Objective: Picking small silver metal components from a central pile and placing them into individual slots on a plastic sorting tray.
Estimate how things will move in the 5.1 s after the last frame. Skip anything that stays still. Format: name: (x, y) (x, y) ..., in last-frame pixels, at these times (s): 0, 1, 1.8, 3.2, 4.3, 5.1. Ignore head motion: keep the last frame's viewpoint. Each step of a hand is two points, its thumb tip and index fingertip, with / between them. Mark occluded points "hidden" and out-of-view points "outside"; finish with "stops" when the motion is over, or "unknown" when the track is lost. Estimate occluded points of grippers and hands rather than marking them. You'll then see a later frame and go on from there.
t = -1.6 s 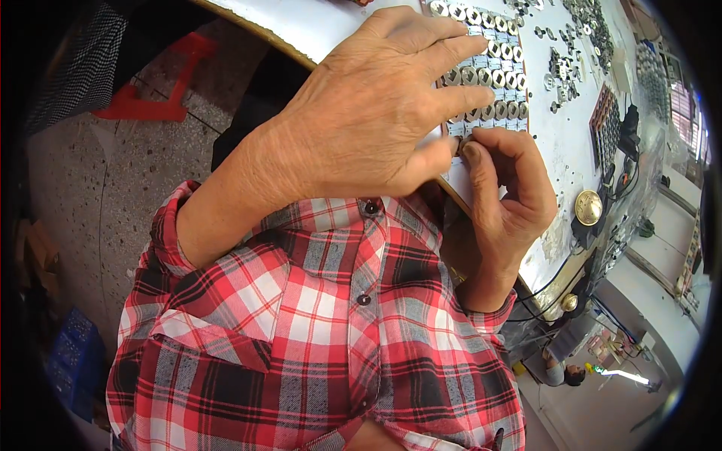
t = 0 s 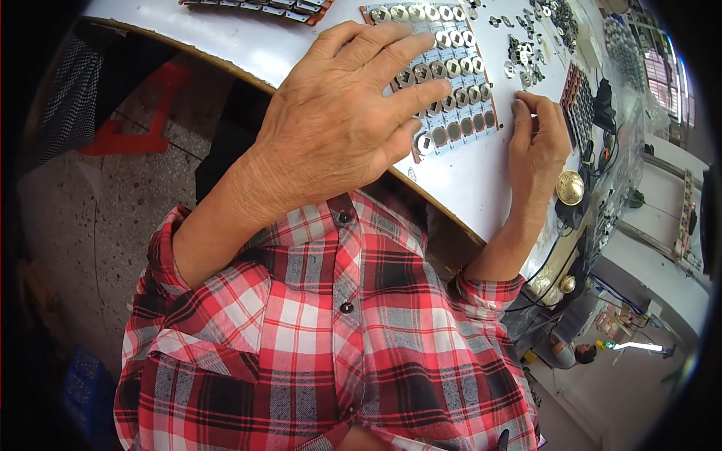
small silver metal component: (518, 103) (444, 135) (440, 134) stops
small silver metal component: hidden hidden hidden (508, 65) (516, 82) (452, 125)
left hand: (395, 116)/(443, 85) (403, 96)/(448, 71) (425, 92)/(469, 70) (393, 110)/(436, 79) (386, 115)/(433, 81) unknown
right hand: (520, 104)/(521, 93) (452, 140)/(451, 124) (446, 145)/(446, 132) (516, 73)/(515, 64) (512, 80)/(511, 68) (459, 133)/(454, 125)

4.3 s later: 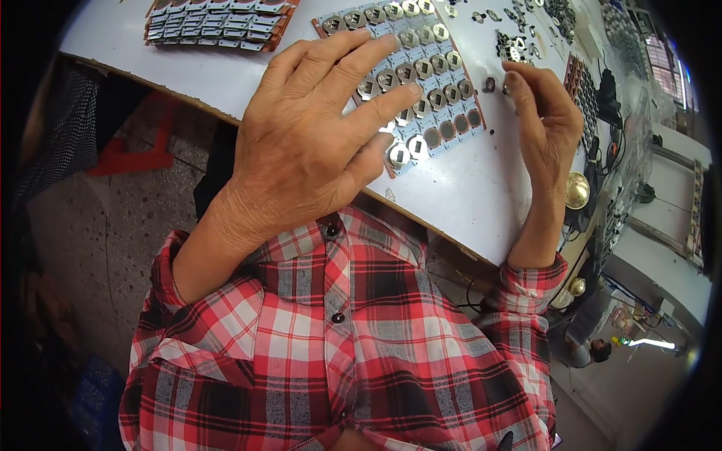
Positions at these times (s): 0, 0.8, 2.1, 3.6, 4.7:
small silver metal component: (507, 81) (432, 137) stops
small silver metal component: (490, 85) (490, 85) (509, 88) (453, 123) (447, 128)
right hand: (504, 79)/(503, 65) (447, 143)/(440, 134) (515, 93)/(515, 81) (465, 124)/(458, 107) (455, 132)/(453, 121)

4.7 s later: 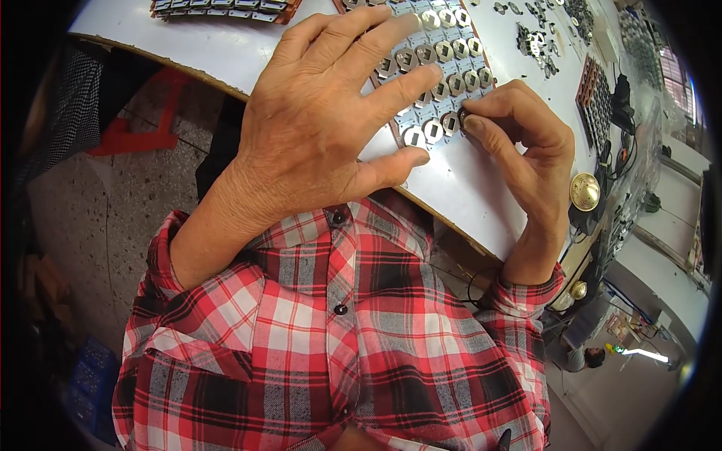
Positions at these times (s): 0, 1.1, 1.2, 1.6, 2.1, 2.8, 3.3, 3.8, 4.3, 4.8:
small silver metal component: hidden hidden hidden (525, 81) (510, 86) (517, 101) (542, 81) (478, 100) (486, 78) (468, 106)
right hand: (472, 123)/(470, 112) (472, 132)/(467, 113) (479, 127)/(475, 106) (525, 90)/(526, 71) (515, 84)/(517, 86) (519, 100)/(513, 86) (542, 84)/(547, 65) (487, 110)/(481, 100) (492, 82)/(485, 70) (475, 111)/(474, 106)

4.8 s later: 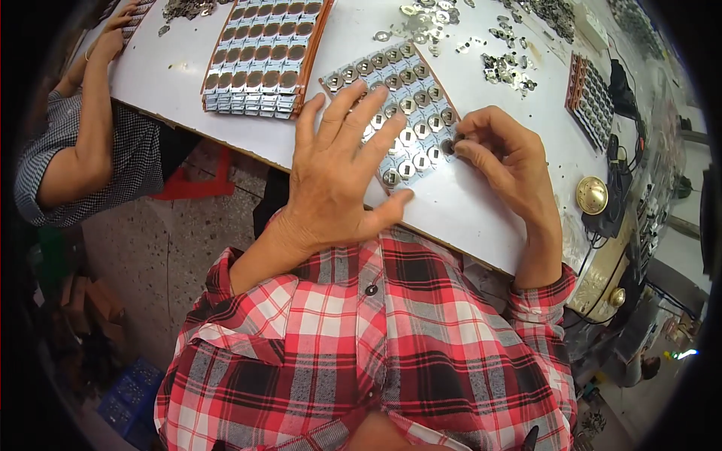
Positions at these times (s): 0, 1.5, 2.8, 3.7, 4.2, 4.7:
small silver metal component: (455, 141) (448, 159) (442, 164) (440, 158) stops
left hand: (402, 189)/(404, 120) (418, 187)/(418, 140) (418, 182)/(414, 135) (421, 178)/(415, 132) stops
right hand: (461, 144)/(460, 139) (452, 165)/(449, 159) (443, 175)/(446, 164) (447, 162)/(448, 154) (441, 168)/(449, 159) (441, 166)/(447, 154)

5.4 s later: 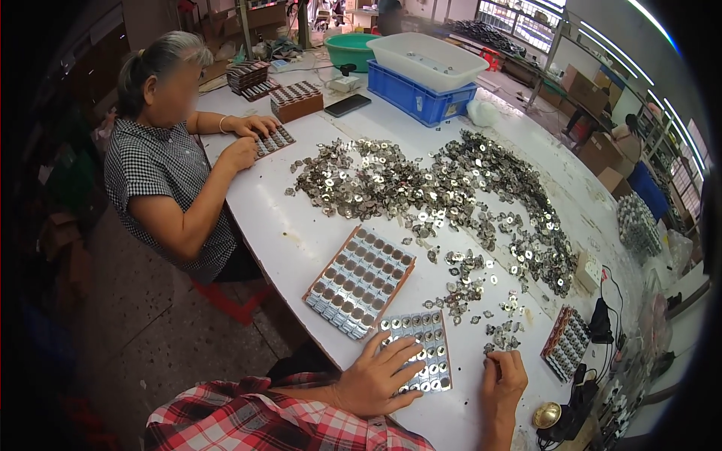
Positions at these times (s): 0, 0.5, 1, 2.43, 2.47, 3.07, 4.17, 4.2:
left hand: (419, 392)/(423, 363) (418, 410)/(442, 381) (414, 406)/(435, 379) (502, 414)/(515, 403) (501, 416)/(511, 405) (497, 419)/(508, 408) (507, 378)/(525, 345) (507, 376)/(524, 344)
right hand: (490, 364)/(492, 353) (489, 360)/(490, 351) (490, 360)/(492, 354) (495, 359)/(498, 350) (496, 359)/(498, 350) (495, 356)/(501, 355) (506, 355)/(511, 348) (506, 355)/(511, 348)

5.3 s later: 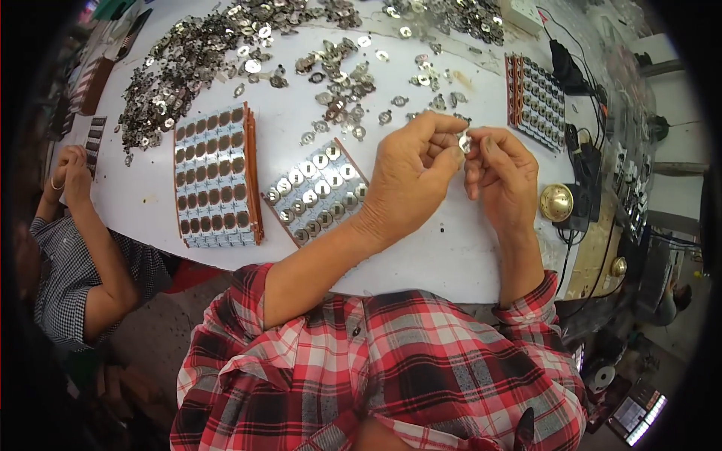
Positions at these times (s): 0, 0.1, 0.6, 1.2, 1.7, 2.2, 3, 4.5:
light blue slotted tray: (324, 200) (324, 200) (324, 200) (324, 200) (324, 200) (324, 200) (324, 200) (490, 115)
small silver metal component: (465, 142) (464, 141) (456, 136) (435, 163) (417, 187) (396, 214) (397, 213) hidden
left hand: (455, 153)/(463, 130) (456, 154)/(463, 131) (454, 152)/(451, 121) (445, 186)/(455, 150) (369, 249)/(376, 218) (372, 243)/(376, 208) (374, 244)/(364, 198) (335, 271)/(318, 255)
right hand: (491, 140)/(472, 134) (484, 143)/(470, 134) (466, 155)/(462, 145) (468, 146)/(459, 128) (423, 184)/(419, 169) (402, 213)/(400, 208) (404, 212)/(400, 208) (466, 165)/(526, 117)

